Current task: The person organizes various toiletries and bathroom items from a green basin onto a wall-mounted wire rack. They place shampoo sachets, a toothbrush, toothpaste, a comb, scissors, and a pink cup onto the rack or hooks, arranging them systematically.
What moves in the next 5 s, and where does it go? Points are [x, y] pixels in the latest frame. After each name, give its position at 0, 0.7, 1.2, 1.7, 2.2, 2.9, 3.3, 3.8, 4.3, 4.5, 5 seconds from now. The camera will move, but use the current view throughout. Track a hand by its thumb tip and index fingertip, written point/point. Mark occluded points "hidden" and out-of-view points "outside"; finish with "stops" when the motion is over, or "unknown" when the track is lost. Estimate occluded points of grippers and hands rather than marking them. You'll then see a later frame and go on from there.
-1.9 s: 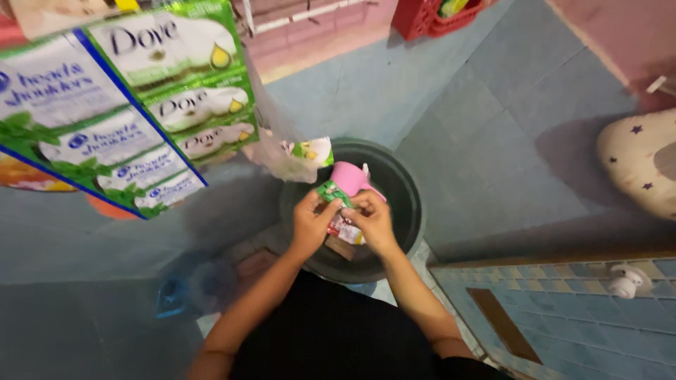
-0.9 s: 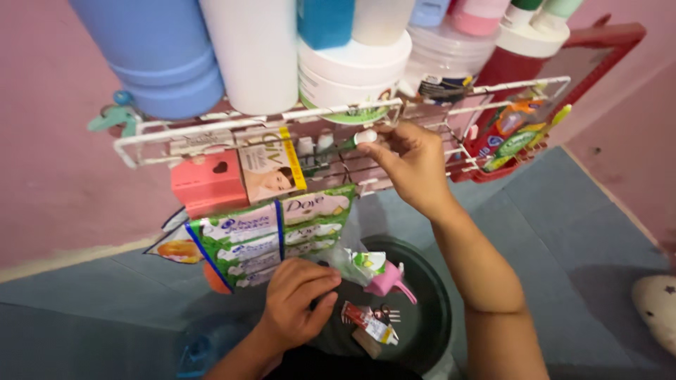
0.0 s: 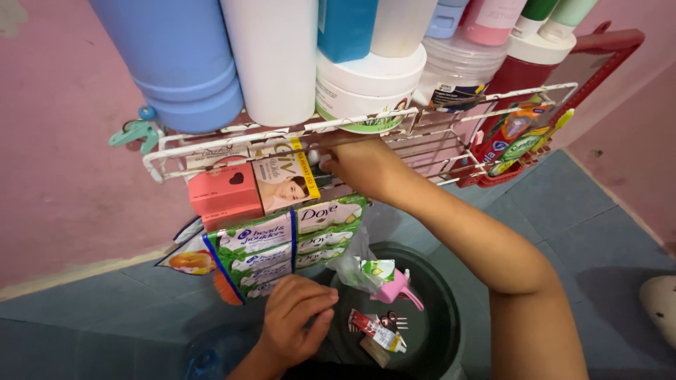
small green tube with white cap: [319, 165] [342, 170] stops
white and red Pepsodent toothpaste tube: [377, 330] [377, 330] [377, 330] [377, 330] [381, 350] [410, 334] [468, 340] [502, 248] [413, 158] [410, 150] [409, 149]
left hand: [333, 308]/[332, 297] [391, 350]/[380, 342] [373, 359]/[376, 350] outside/[341, 370] [353, 377]/[352, 367] [392, 342]/[391, 330] [467, 356]/[472, 342] [544, 368]/[521, 293] [498, 298]/[473, 232] [502, 276]/[471, 212] [505, 264]/[464, 200]
right hand: [325, 165]/[315, 144] [415, 291]/[429, 291] [398, 363]/[402, 355] [394, 362]/[399, 355] [396, 364]/[401, 361] [435, 353]/[435, 345] outside [564, 295]/[580, 253] [468, 189]/[461, 188] [464, 174]/[456, 179] [505, 208]/[495, 194]

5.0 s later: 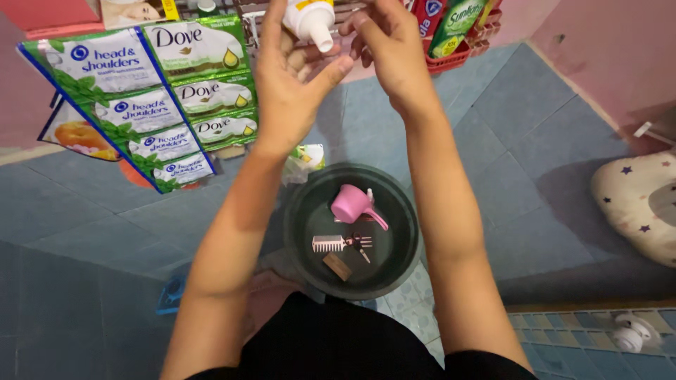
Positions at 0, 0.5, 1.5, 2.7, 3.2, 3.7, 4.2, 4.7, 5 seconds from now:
white and red Pepsodent toothpaste tube: [312, 17] [315, 25] [321, 38] hidden hidden hidden hidden hidden hidden
brown scrub brush: [337, 266] [337, 266] [330, 260] [433, 269] [445, 270] [442, 200] [467, 47] [440, 15] hidden
left hand: [346, 65]/outside [323, 189]/[289, 149] [303, 253]/[297, 238] [394, 272]/[388, 256] [403, 263]/[401, 253] [384, 210]/[384, 197] [378, 183]/[383, 169] [363, 178]/[370, 167] [355, 186]/[361, 175]
right hand: [358, 21]/[348, 8] [376, 170]/[383, 171] [327, 259]/[331, 254] [440, 253]/[422, 264] [455, 257]/[434, 255] [433, 211]/[445, 188] [424, 52]/[456, 37] [387, 14]/[416, 24] [388, 28]/[416, 19]

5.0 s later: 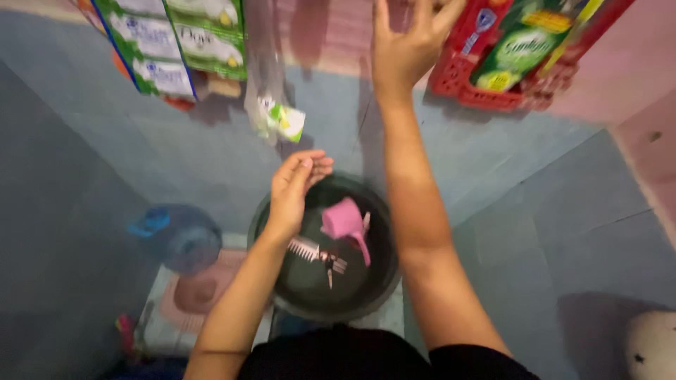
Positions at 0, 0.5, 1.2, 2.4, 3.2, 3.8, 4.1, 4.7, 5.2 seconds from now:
red and black scissors: [328, 265] [328, 265] [327, 269] [517, 30] [479, 38] [478, 42] hidden hidden hidden
left hand: [306, 161]/[320, 156] [291, 242]/[298, 239] [297, 261]/[303, 259] [415, 169]/[414, 161] [389, 161]/[393, 158] [367, 174]/[371, 168] [347, 192]/[351, 194] [298, 264]/[298, 255] [285, 263]/[287, 257]
right hand: outside [336, 246]/[340, 244] [331, 281]/[334, 274] [557, 29]/[551, 27] [506, 31]/[510, 32] [500, 35]/[525, 29] [469, 94]/[481, 102] [327, 273]/[329, 266] [326, 266]/[326, 265]

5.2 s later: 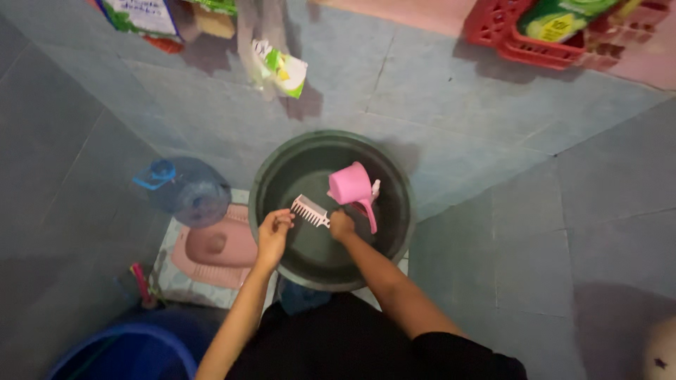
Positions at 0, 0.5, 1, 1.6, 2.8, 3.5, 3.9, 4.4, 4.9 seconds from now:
pale pink comb: [319, 215] [331, 196] outside outside outside hidden hidden hidden hidden
left hand: [286, 218]/[289, 212] [314, 200]/[317, 195] [486, 133]/[487, 122] [535, 55]/[533, 58] [528, 56]/[529, 47] [442, 95]/[445, 81] [323, 190]/[326, 183] [288, 213]/[290, 205] [333, 233]/[311, 171]
right hand: [331, 221]/[331, 220] [347, 209]/[345, 202] outside outside outside [489, 140]/[496, 133] [374, 177]/[378, 169] [357, 179]/[355, 178] [318, 193]/[317, 186]

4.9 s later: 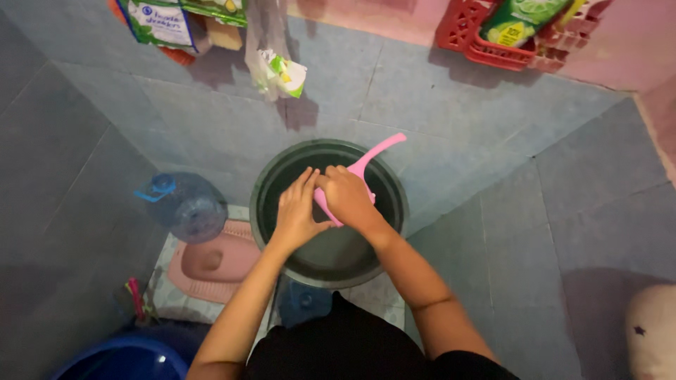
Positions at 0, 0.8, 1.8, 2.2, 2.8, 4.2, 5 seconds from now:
pink plastic water dipper: [346, 192] [349, 123] [362, 66] [362, 63] [356, 61] stops
red toothbrush with pink head: hidden [351, 207] [351, 207] [351, 207] [345, 202] [641, 68] outside
left hand: [335, 226]/[315, 168] [351, 160]/[313, 111] [358, 106]/[325, 58] [356, 102]/[321, 60] [346, 116]/[313, 72] [476, 179]/[475, 178] [507, 158]/[516, 142]
right hand: [321, 188]/[319, 183] [371, 148]/[402, 111] [379, 106]/[397, 71] [393, 122]/[399, 97] [342, 210]/[343, 207] [606, 83]/[615, 78] [642, 3]/outside

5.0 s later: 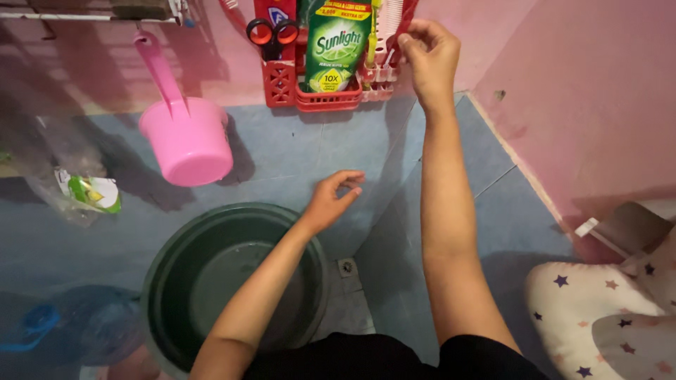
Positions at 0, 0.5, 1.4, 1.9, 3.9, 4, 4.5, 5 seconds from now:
red toothbrush with pink head: [402, 32] [398, 27] hidden hidden [337, 53] stops
small white bottle: [278, 253] [278, 253] [278, 253] [272, 268] hidden hidden hidden hidden
left hand: [358, 192]/[362, 175] [356, 192]/[359, 176] [264, 226]/[260, 234] [201, 275]/[203, 265] [102, 243]/[95, 215] [105, 242]/[99, 213] [123, 233]/[121, 207] [118, 248]/[122, 235]
right hand: [402, 37]/[402, 28] [391, 54]/[396, 42] [284, 221]/[289, 220] [268, 258]/[264, 253] unknown

